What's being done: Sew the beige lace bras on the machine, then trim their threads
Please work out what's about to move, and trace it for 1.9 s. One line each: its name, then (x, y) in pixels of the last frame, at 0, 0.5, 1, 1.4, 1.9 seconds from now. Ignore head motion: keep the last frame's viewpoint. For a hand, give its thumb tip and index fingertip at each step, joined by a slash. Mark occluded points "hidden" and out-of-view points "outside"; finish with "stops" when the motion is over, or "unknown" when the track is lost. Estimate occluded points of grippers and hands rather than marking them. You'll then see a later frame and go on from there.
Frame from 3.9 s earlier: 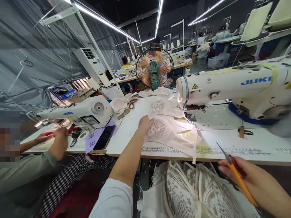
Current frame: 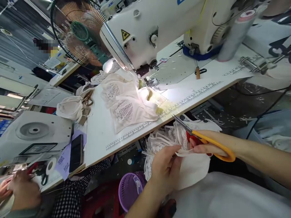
orange and red handled scissors: (200, 137) (216, 138) (214, 134) (212, 134) (216, 145)
beige lace bra: (189, 167) (186, 156) (185, 155) (184, 155) (193, 156)
left hand: (177, 158)/(183, 149) (178, 148)/(168, 136) (179, 148)/(181, 153) (177, 147)/(177, 155) (194, 154)/(197, 147)
right hand: (194, 153)/(196, 150) (198, 144)/(207, 143) (198, 146)/(201, 141) (195, 141)/(198, 140) (197, 149)/(199, 147)

